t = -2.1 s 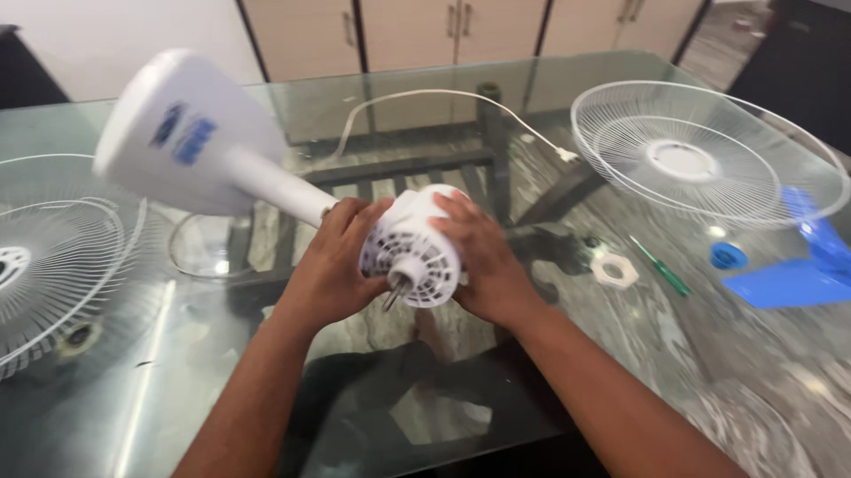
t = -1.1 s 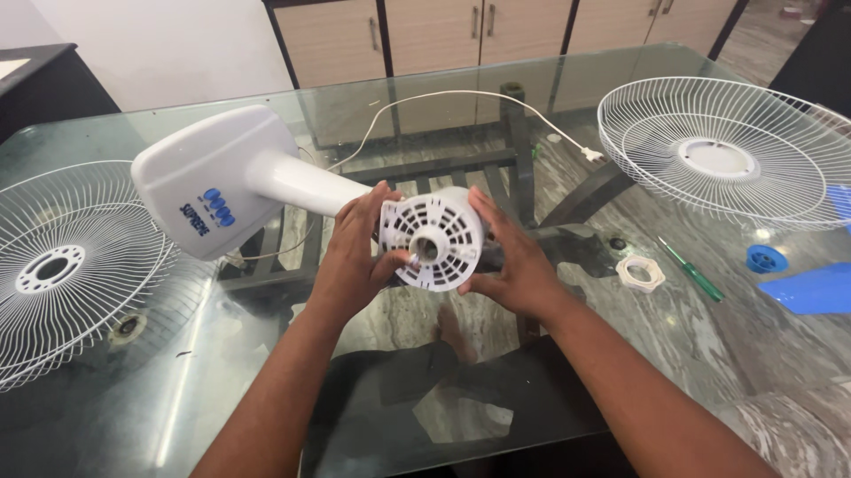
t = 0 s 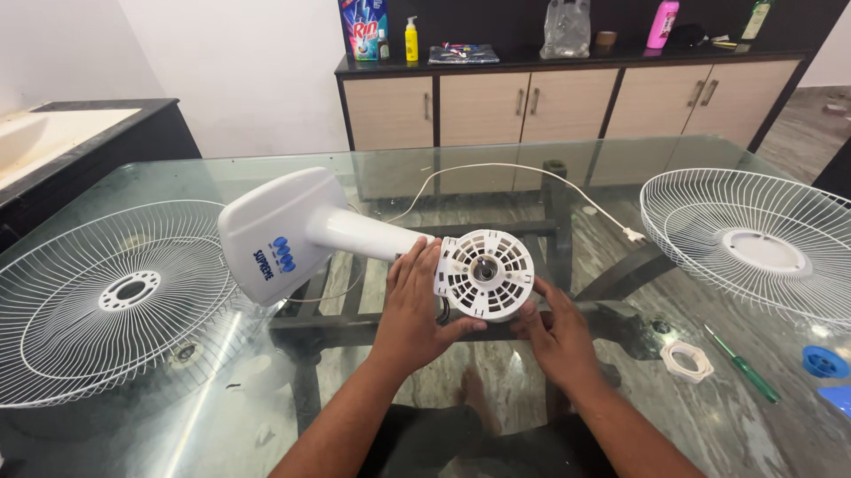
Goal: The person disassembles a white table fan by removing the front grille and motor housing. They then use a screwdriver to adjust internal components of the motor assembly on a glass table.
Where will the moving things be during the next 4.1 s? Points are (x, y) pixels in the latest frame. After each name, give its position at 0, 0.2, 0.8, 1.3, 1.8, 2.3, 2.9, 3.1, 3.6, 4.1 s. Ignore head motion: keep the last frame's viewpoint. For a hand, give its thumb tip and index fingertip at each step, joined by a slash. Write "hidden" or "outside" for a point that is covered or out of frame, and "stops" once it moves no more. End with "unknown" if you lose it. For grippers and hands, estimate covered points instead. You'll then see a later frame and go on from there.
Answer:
white table fan body: (370, 238) (364, 234) (366, 229) (357, 228) (359, 225) (365, 220) (381, 231) (379, 242) stops
left hand: (484, 331)/(439, 247) (490, 336)/(435, 244) (493, 340)/(453, 247) (464, 292)/(450, 252) (463, 295)/(448, 255) (481, 331)/(446, 231) (499, 329)/(465, 238) (495, 347)/(465, 254) (488, 336)/(458, 251) (476, 336)/(452, 252)
right hand: (523, 302)/(528, 280) (512, 303)/(520, 279) (451, 219)/(450, 214) (412, 218)/(403, 215) (408, 203)/(394, 198) (458, 218)/(456, 211) (527, 247)/(525, 237) (561, 249)/(562, 242) (578, 289)/(581, 285) (702, 301)/(720, 289)

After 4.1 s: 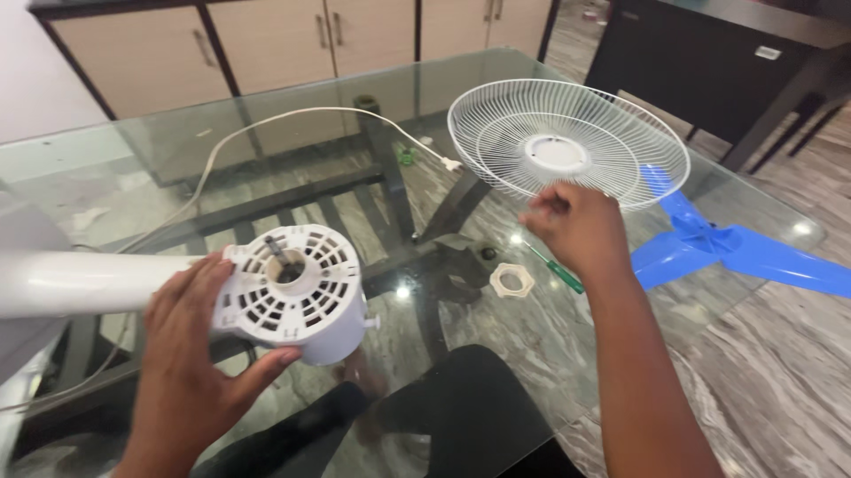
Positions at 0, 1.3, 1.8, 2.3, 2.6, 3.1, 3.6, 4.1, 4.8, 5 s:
white table fan body: (86, 283) (24, 244) stops
green screwdriver: (555, 268) (294, 189) (289, 206) (292, 218) (294, 209) stops
left hand: (297, 357)/(223, 264) (230, 207)/(232, 151) (278, 202)/(272, 137) (275, 203)/(250, 186) (279, 201)/(261, 180) (282, 201)/(272, 177) (282, 198)/(297, 164) (277, 207)/(307, 165) (271, 202)/(308, 164) (274, 201)/(310, 164)
right hand: (527, 223)/(540, 206) (291, 209)/(274, 160) (304, 220)/(291, 184) (309, 234)/(299, 203) (312, 229)/(306, 202) (307, 231)/(302, 201) (307, 225)/(307, 196) (302, 224)/(308, 196) stops

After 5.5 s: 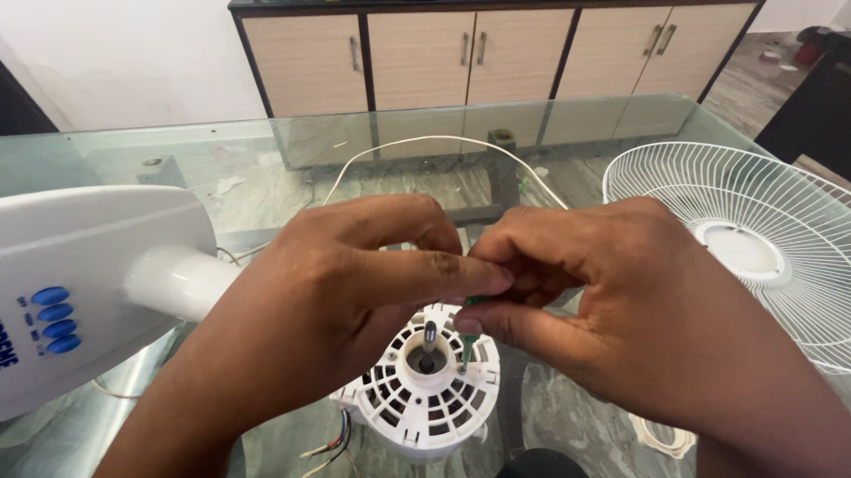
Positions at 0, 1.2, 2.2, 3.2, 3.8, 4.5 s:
green screwdriver: (472, 321) (443, 286) (476, 306) (471, 310) (473, 323) (472, 315)
left hand: (449, 299)/(505, 272) (397, 301)/(441, 263) (454, 281)/(498, 253) (429, 291)/(493, 266) (485, 321)/(475, 283) (467, 306)/(475, 268)
right hand: (467, 327)/(481, 286) (482, 299)/(495, 287) (463, 314)/(499, 295) (471, 320)/(528, 306) (470, 344)/(462, 324) (466, 330)/(448, 200)

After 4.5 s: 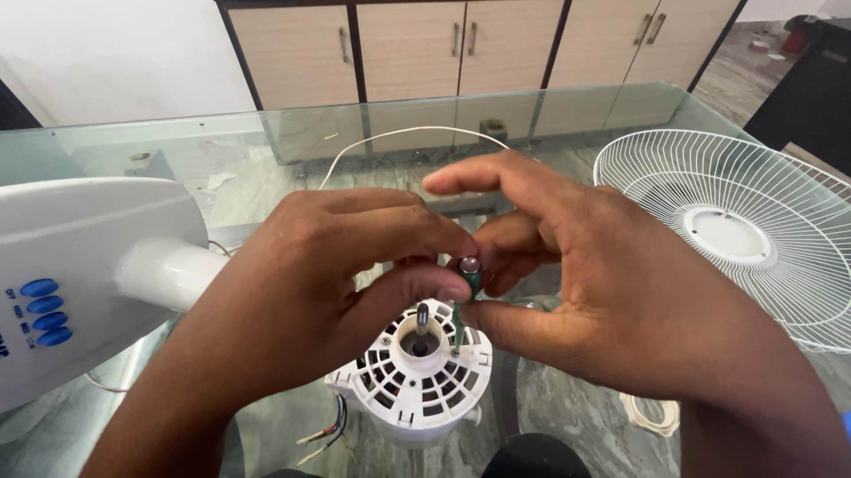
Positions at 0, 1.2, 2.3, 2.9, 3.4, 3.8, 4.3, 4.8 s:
left hand: (458, 294)/(464, 256) (450, 284)/(464, 257) (436, 280)/(473, 255) (452, 298)/(454, 276) (446, 288)/(457, 264) (448, 289)/(460, 265) (448, 289)/(459, 268) (451, 285)/(452, 266)
right hand: (458, 318)/(437, 189) (446, 319)/(461, 267) (462, 316)/(444, 217) (455, 317)/(444, 218) (455, 319)/(458, 266) (461, 318)/(460, 267) (455, 326)/(462, 261) (452, 322)/(474, 268)

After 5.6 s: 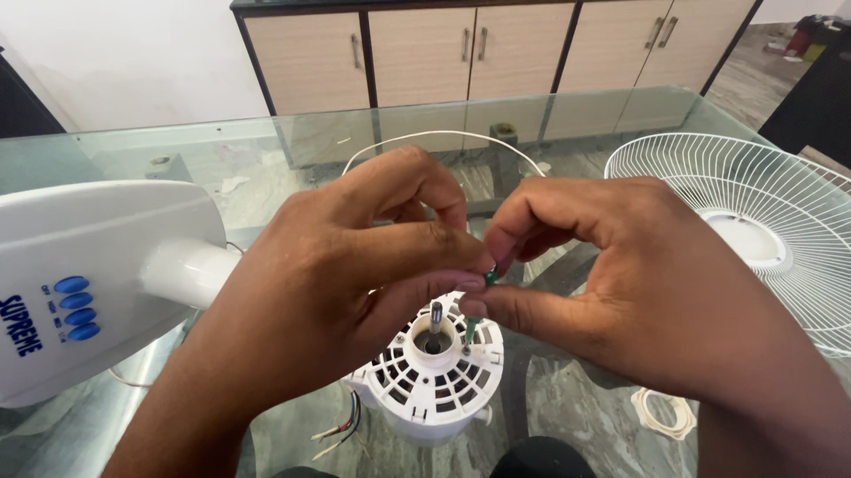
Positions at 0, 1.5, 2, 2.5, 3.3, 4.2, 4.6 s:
right hand: (474, 316)/(495, 268) (484, 321)/(481, 271) (478, 331)/(491, 270) (481, 316)/(499, 276) (465, 318)/(480, 283) (473, 315)/(485, 290) (473, 318)/(487, 291)

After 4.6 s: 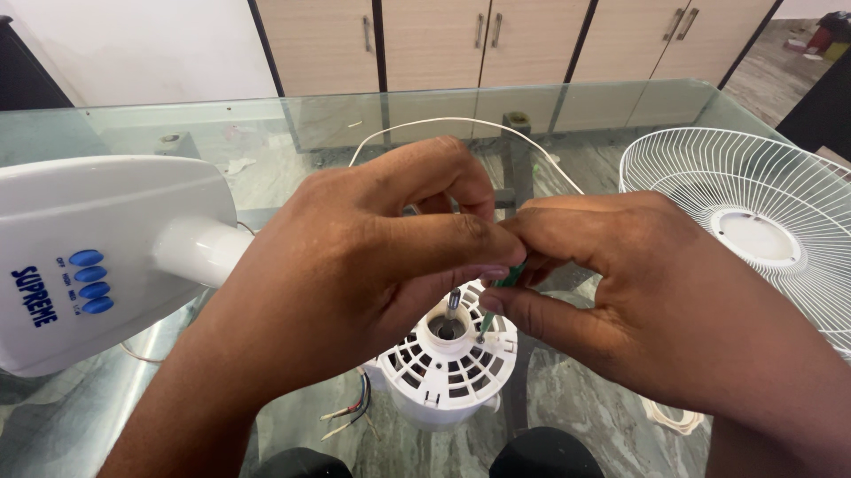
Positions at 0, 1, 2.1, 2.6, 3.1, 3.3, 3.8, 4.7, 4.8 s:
green screwdriver: (497, 293) (496, 294) (497, 293) (539, 251) (592, 271) (565, 277) (561, 318) (557, 280) (555, 280)
left hand: (497, 269)/(508, 254) (490, 269)/(503, 254) (492, 281)/(503, 254) (502, 286)/(498, 217) (468, 343)/(496, 315) (473, 348)/(486, 330) (480, 354)/(481, 339) (465, 334)/(476, 316) (452, 308)/(471, 282)
right hand: (492, 304)/(506, 278) (477, 317)/(482, 244) (499, 312)/(478, 183) (545, 252)/(527, 195) (559, 278)/(558, 197) (541, 312)/(531, 248) (539, 342)/(526, 305) (534, 308)/(530, 285) (524, 308)/(511, 284)

